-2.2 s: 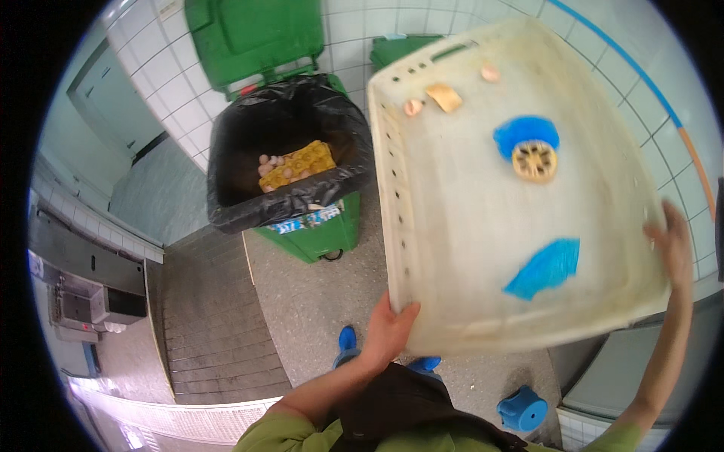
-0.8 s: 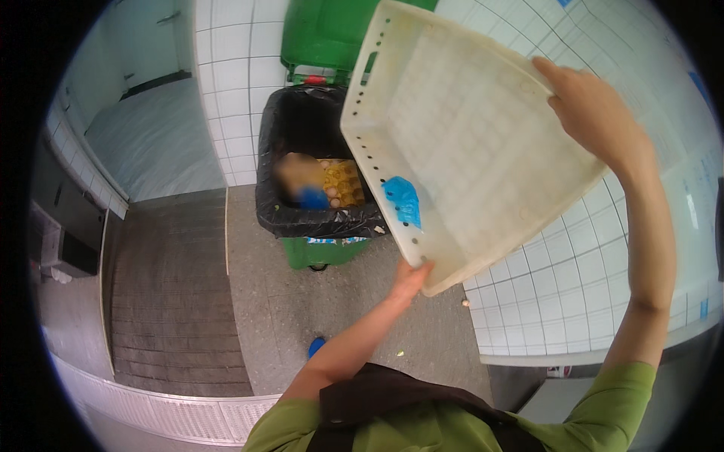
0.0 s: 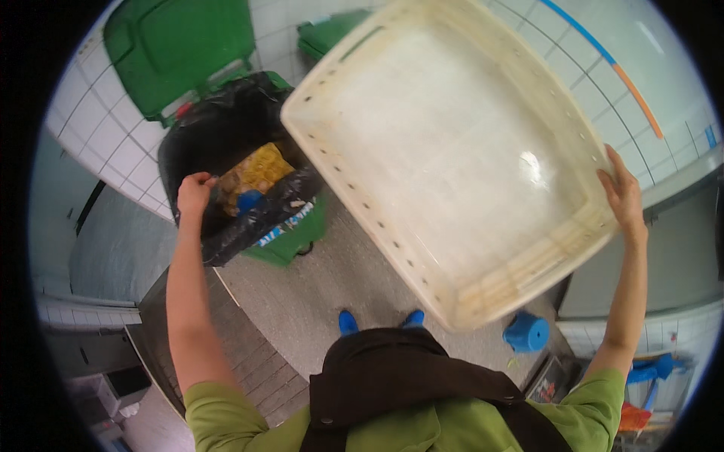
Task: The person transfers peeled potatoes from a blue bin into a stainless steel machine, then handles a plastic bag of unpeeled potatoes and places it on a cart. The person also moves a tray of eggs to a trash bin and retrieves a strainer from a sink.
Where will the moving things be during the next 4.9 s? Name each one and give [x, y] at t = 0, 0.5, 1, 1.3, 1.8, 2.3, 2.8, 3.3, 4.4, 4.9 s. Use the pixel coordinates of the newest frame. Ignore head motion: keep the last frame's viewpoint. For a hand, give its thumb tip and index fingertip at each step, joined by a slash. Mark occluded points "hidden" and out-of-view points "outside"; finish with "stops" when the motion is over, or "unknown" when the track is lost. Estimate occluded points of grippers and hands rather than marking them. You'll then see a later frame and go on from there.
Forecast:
white plastic crate tray: [450, 164] [531, 269] [509, 259] [508, 241] [493, 238] [493, 245] [491, 252] [478, 208] [465, 191] hidden
light blue plastic scrap: [237, 194] [217, 204] stops
pale round vegetable scrap: [454, 205] [454, 205] [454, 205] [454, 205] [454, 205] [438, 221] hidden hidden hidden hidden
small green vegetable scrap: [417, 285] [417, 285] [417, 285] [417, 285] [417, 285] [417, 285] [413, 290] [415, 268] hidden hidden
left hand: [215, 182]/[205, 176] [371, 141]/[375, 135] [421, 220]/[424, 215] [453, 224]/[450, 226] [452, 208]/[456, 203] [437, 227]/[437, 222] [418, 289]/[411, 294] [417, 268]/[414, 272] [310, 259]/[290, 252] [470, 426]/[473, 424]
right hand: [605, 172]/[608, 145] [561, 251]/[554, 239] [502, 244]/[502, 243] [488, 238]/[490, 235] [508, 253]/[520, 247] [518, 252]/[526, 243] [522, 256]/[529, 252] [485, 199]/[489, 191] [455, 238]/[453, 238] [395, 218]/[402, 217]

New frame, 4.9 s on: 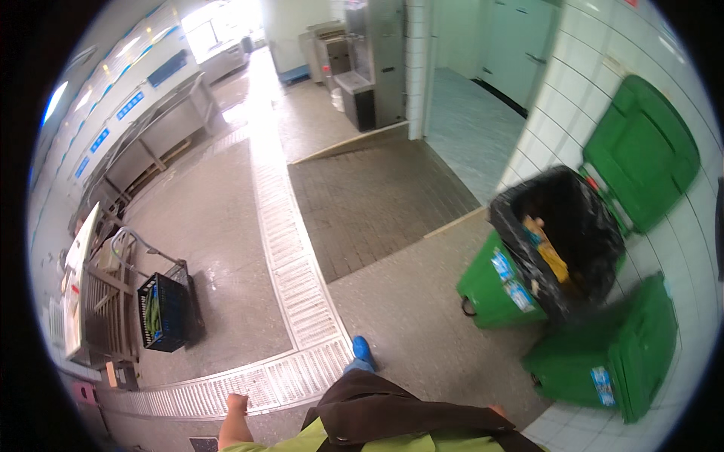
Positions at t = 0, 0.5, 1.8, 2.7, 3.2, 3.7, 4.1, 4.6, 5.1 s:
left hand: [249, 397]/[248, 401] [262, 272]/[260, 271] [197, 178]/[198, 183] [163, 128]/[164, 130] [153, 117]/[155, 118] [164, 114]/[166, 115] [166, 123]/[167, 126] [169, 127]/[171, 130] [156, 117]/[154, 120]
right hand: [488, 406]/[488, 413] [435, 305]/[438, 308] [267, 130]/[272, 131] [214, 110]/[216, 112] [176, 98]/[175, 101] [185, 123]/[187, 126] [184, 132]/[186, 134] [175, 124]/[174, 125] [160, 118]/[161, 119]

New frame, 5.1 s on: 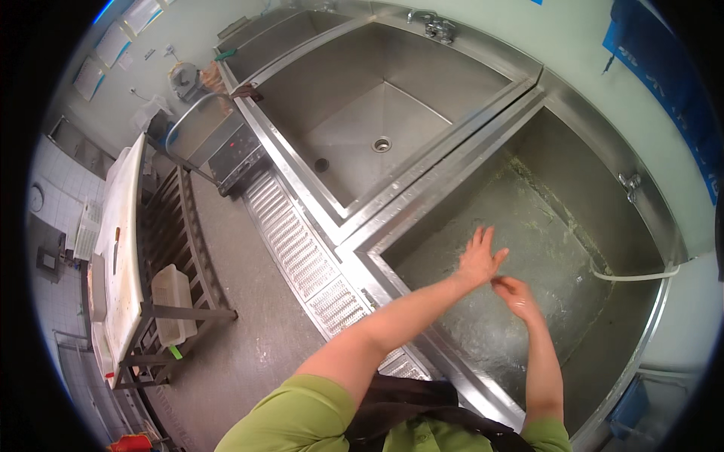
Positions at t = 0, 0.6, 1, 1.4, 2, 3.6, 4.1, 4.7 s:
wire strainer with wooden handle: hidden hidden hidden [293, 78] [293, 78] [293, 78] [296, 81] [291, 47]
black platform cart with metal handle: [226, 150] [226, 150] [226, 150] [226, 150] [227, 132] hidden hidden hidden
left hand: [502, 258]/[490, 239] [339, 161]/[334, 150] [285, 133]/[285, 129] [260, 109]/[260, 101] [206, 109]/[203, 106] [285, 90]/[288, 81] [286, 92]/[290, 85] [283, 59]/[284, 57]
right hand: [501, 288]/[501, 285] [431, 226]/[435, 214] [402, 192]/[410, 179] [416, 197]/[423, 187] [286, 69]/[286, 63] [280, 65]/[280, 62] stops

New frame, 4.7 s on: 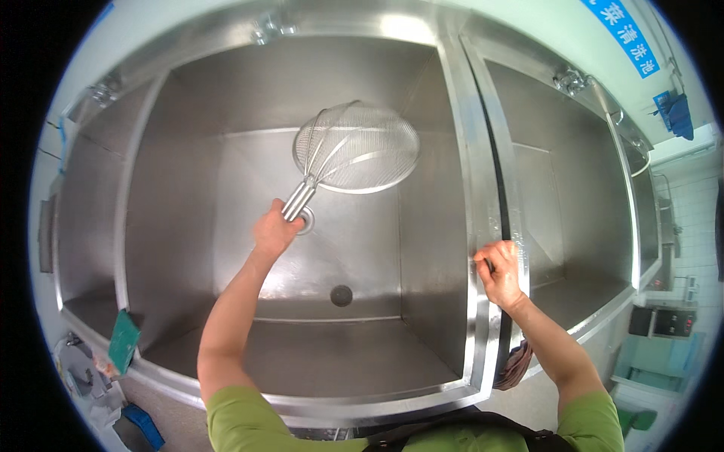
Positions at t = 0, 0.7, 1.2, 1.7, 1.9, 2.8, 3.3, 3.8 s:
wire strainer with wooden handle: [313, 181] [656, 369] [656, 371] [671, 364] [675, 348] [661, 250] [639, 229] [636, 229]
left hand: [302, 222]/[288, 214] [588, 425]/[582, 418] [609, 396]/[609, 392] [637, 369]/[638, 361] [642, 358]/[642, 350] [667, 278]/[663, 280] [656, 252]/[654, 255] [653, 247]/[655, 251]
right hand: [484, 261]/[481, 260] [657, 347]/[651, 350] [657, 362]/[652, 365] [669, 361]/[668, 360] [674, 343]/[672, 343] [646, 235]/[643, 237] [619, 223]/[620, 219] [614, 227]/[615, 215]

